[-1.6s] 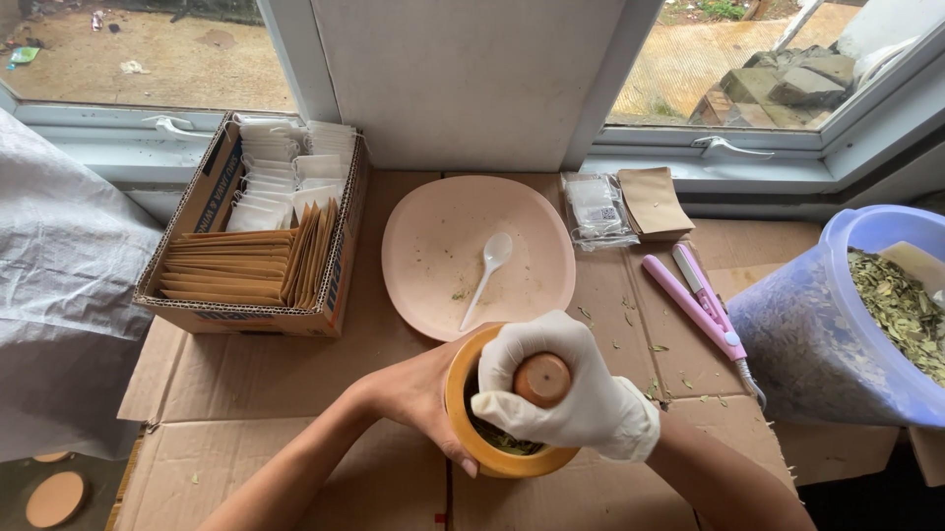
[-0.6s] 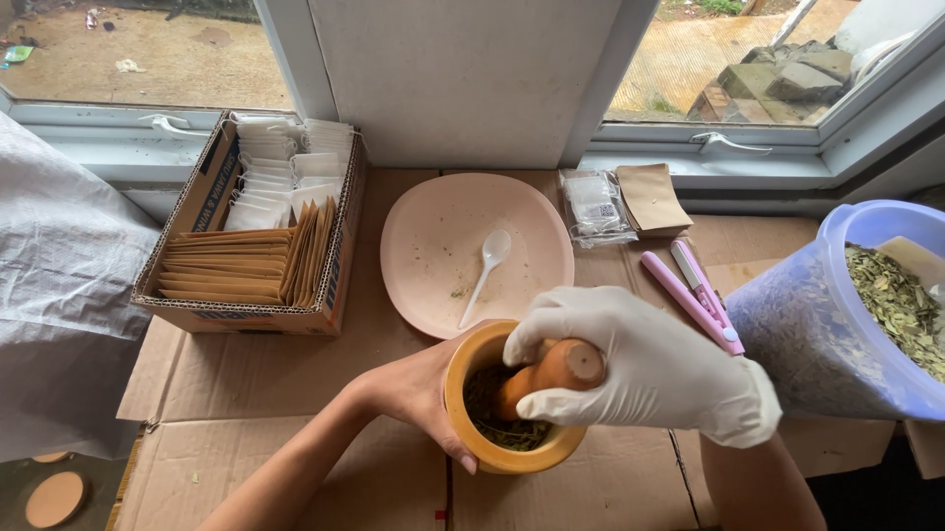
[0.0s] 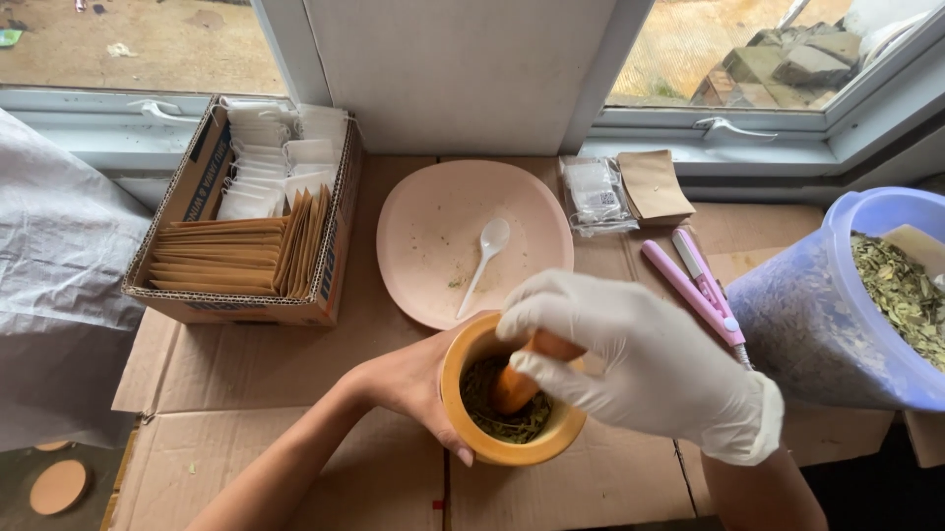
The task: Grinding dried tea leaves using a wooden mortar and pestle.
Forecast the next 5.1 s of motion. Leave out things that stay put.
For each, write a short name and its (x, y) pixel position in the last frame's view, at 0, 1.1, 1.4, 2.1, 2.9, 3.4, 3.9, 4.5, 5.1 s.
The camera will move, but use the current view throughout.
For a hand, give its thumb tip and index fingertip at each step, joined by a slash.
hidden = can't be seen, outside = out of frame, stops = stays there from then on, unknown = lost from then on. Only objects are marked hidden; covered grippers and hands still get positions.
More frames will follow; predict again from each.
wooden pestle: (532, 364) (547, 370) (525, 379) (542, 370) (526, 347) (508, 359) (523, 385) (536, 367) (526, 351)
left hand: (464, 458)/(525, 323) (473, 462)/(544, 332) (471, 460)/(533, 328) (470, 461)/(536, 331) (468, 459)/(536, 321) (469, 462)/(534, 330) (467, 466)/(541, 332) (471, 463)/(539, 336) (469, 464)/(534, 337)
right hand: (515, 360)/(511, 344) (522, 341)/(550, 382) (492, 360)/(523, 378) (485, 392)/(516, 388) (482, 310)/(498, 340) (494, 308)/(496, 328) (472, 379)/(496, 404) (504, 343)/(531, 376) (497, 308)/(514, 341)

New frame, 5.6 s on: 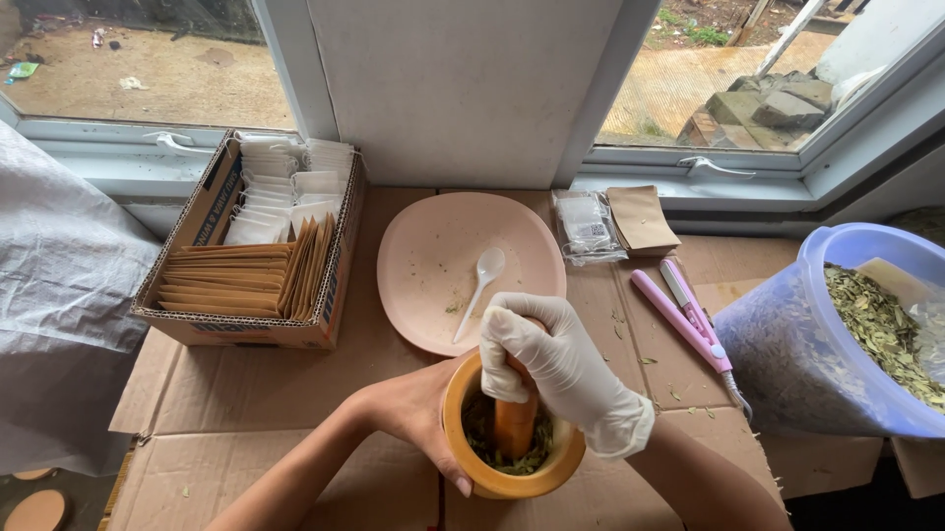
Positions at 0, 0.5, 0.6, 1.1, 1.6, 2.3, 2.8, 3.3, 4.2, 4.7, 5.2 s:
wooden pestle: (517, 391) (526, 389) (517, 390) (525, 379) (514, 386) (527, 377) (528, 380) (513, 395) (533, 385) (526, 390) (538, 402)
right hand: (478, 311)/(509, 363) (472, 344)/(504, 386) (470, 333)/(500, 375) (485, 320)/(510, 366) (470, 381)/(485, 392) (479, 346)/(504, 366) (468, 405)/(503, 393) (473, 367)/(498, 379) (484, 345)/(514, 376) (474, 382)/(494, 397) (500, 382)/(537, 420)

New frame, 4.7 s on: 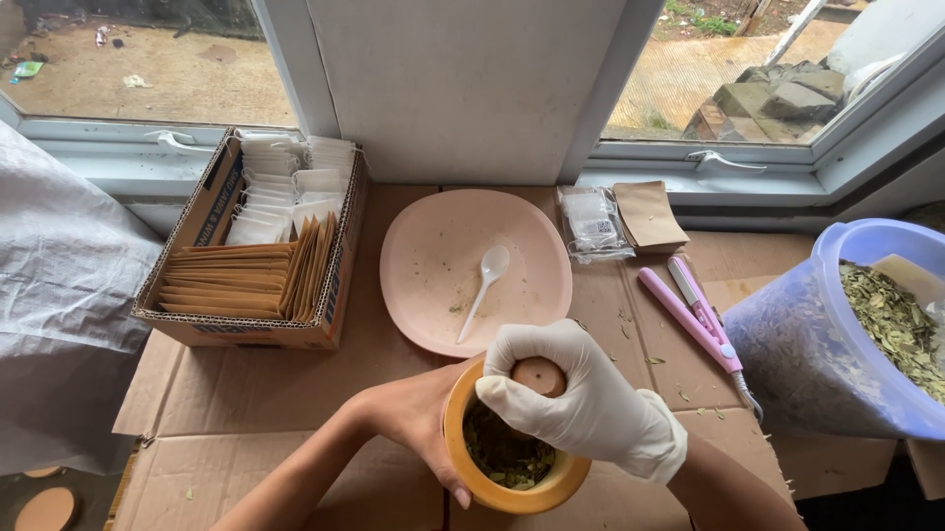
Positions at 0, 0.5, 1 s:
wooden pestle: (532, 391) (545, 405) (527, 424)
left hand: (463, 498)/(537, 382) (465, 505)/(550, 376) (465, 486)/(544, 362)
right hand: (478, 383)/(499, 398) (505, 383)/(543, 422) (500, 401)/(514, 459)

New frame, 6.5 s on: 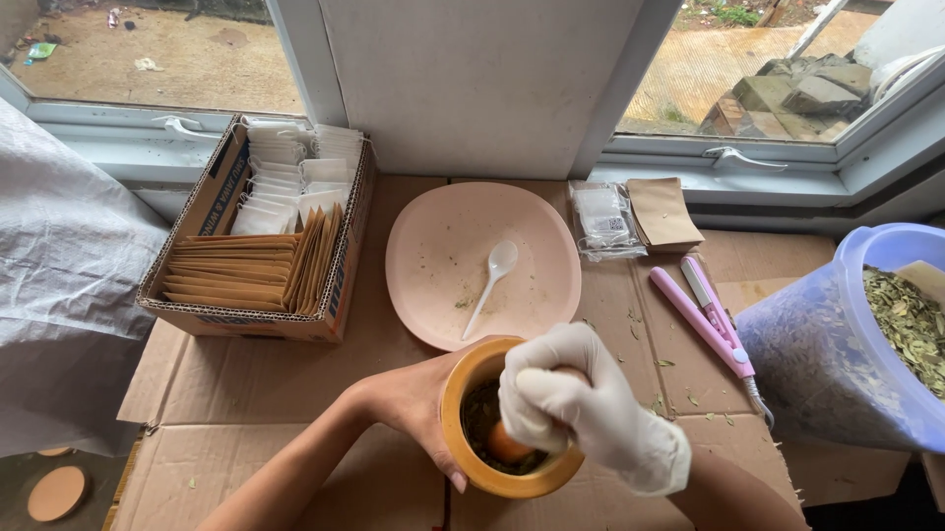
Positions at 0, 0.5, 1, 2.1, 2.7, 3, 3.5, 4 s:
wooden pestle: (536, 413) (527, 420) (528, 427) (523, 432) (533, 440) (540, 397) (538, 406) (517, 404)
right hand: (519, 392)/(555, 419) (512, 399)/(543, 434) (517, 429)/(543, 455) (502, 427)/(539, 460) (480, 439)/(523, 468) (502, 349)/(531, 408) (496, 368)/(526, 409) (516, 364)/(529, 403)

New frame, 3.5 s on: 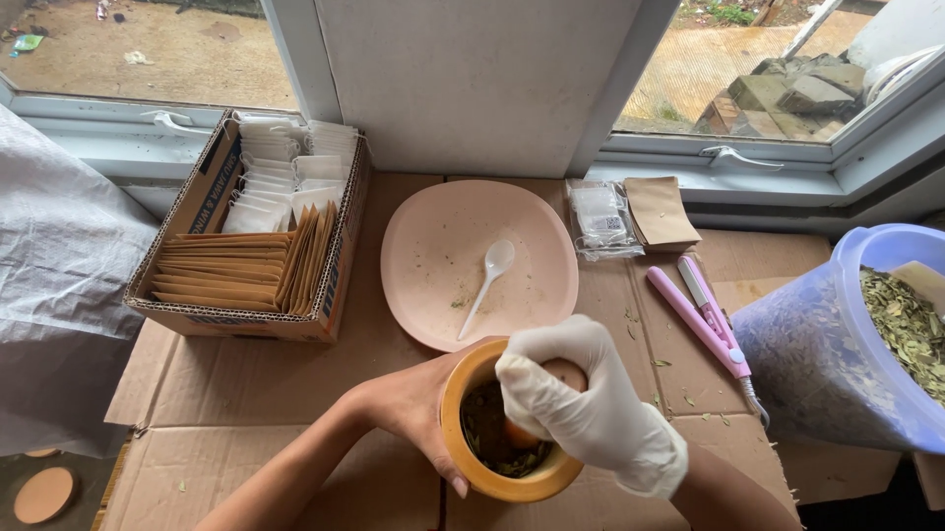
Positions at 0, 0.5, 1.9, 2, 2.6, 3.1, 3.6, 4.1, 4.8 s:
wooden pestle: (540, 403) (520, 401) (516, 398) (521, 401) (517, 397) (518, 420) (530, 404) (541, 402) (532, 416)
left hand: (458, 493)/(538, 357) (457, 489)/(540, 356) (457, 489)/(534, 350) (457, 489)/(530, 365) (455, 488)/(530, 352) (456, 489)/(529, 354) (462, 483)/(541, 389) (444, 442)/(521, 360) (429, 415)/(499, 344)
right hand: (498, 365)/(527, 406) (520, 361)/(530, 400) (576, 363)/(520, 376) (536, 418)/(507, 405) (544, 370)/(511, 386) (540, 371)/(511, 409) (489, 382)/(523, 428) (507, 376)/(535, 429) (543, 373)/(514, 418)

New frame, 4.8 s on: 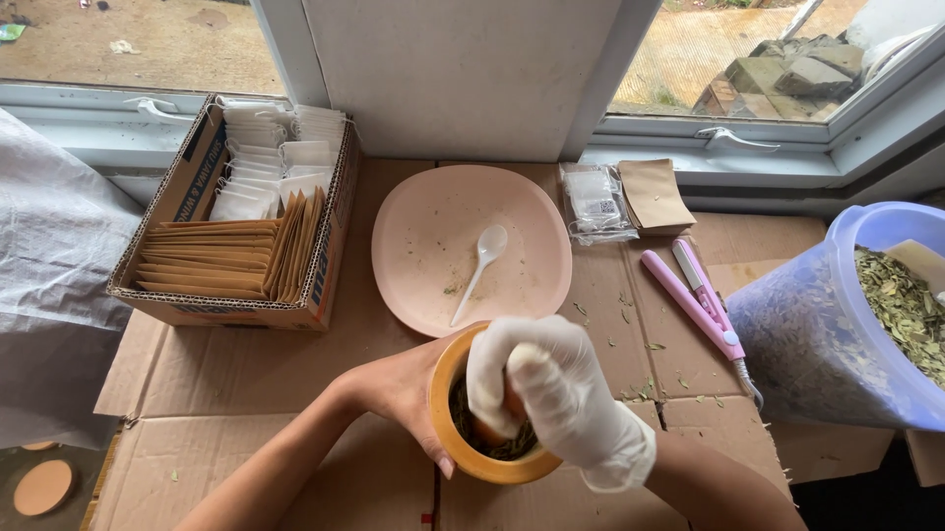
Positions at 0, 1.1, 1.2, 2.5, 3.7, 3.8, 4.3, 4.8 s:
wooden pestle: (509, 401) (501, 397) (507, 402) (511, 388) (537, 388) (504, 399) (511, 390) (522, 383)
left hand: (415, 403)/(488, 332) (440, 474)/(517, 335) (441, 473)/(518, 334) (437, 479)/(515, 335) (442, 483)/(517, 340) (446, 474)/(523, 340) (464, 434)/(549, 300) (395, 411)/(426, 242)
right hand: (518, 357)/(494, 404) (516, 342)/(505, 381) (506, 349)/(508, 402) (504, 346)/(512, 396) (489, 367)/(495, 334) (459, 418)/(448, 349) (500, 451)/(475, 414) (526, 398)/(502, 367)

